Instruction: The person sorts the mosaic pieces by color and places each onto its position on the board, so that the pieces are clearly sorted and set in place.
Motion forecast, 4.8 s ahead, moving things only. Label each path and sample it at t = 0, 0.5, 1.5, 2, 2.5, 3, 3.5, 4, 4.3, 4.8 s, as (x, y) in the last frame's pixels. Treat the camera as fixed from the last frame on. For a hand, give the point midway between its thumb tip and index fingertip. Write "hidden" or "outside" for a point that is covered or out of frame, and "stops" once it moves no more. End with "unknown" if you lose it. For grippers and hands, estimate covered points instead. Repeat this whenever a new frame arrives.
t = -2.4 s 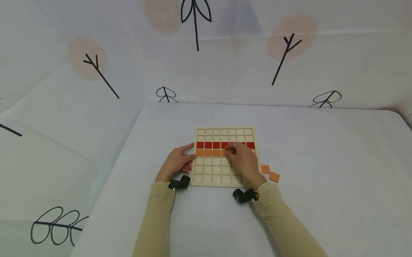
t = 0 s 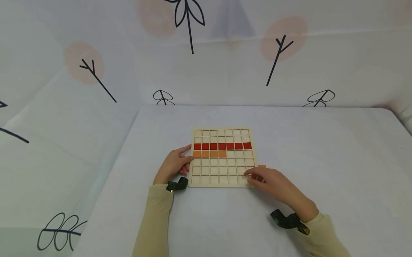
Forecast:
orange square tile: (271, 176) (271, 176) (271, 176) (271, 176) (271, 175) (273, 172) (265, 167) (250, 164) (244, 160) (236, 156)
right hand: (253, 180) (266, 180) (286, 182) (281, 179) (281, 177) (281, 173) (273, 169) (257, 165) (251, 161) (244, 157)

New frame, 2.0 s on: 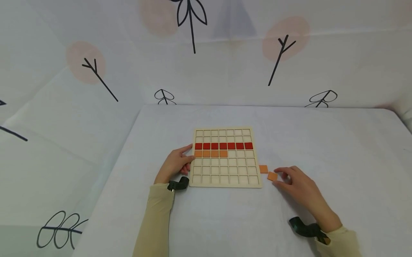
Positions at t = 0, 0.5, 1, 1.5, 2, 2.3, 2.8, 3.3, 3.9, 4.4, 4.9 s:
orange square tile: (272, 176) (272, 175) (274, 172) (266, 167) (251, 164) (245, 160) (237, 156) (234, 154) stops
right hand: (282, 179) (282, 178) (282, 173) (274, 169) (259, 165) (252, 161) (245, 157) (241, 156) (239, 155) (240, 155) (243, 154)

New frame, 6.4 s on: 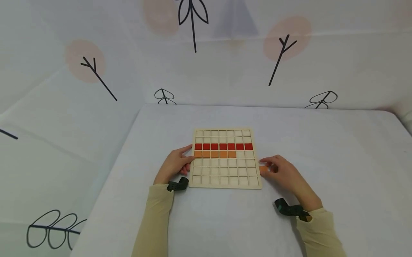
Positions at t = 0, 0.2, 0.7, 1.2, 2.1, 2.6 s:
orange square tile: (263, 170) (263, 170) (264, 168) (264, 167) (257, 162) (249, 156)
right hand: (267, 168) (268, 170) (268, 170) (267, 169) (262, 159) (255, 155)

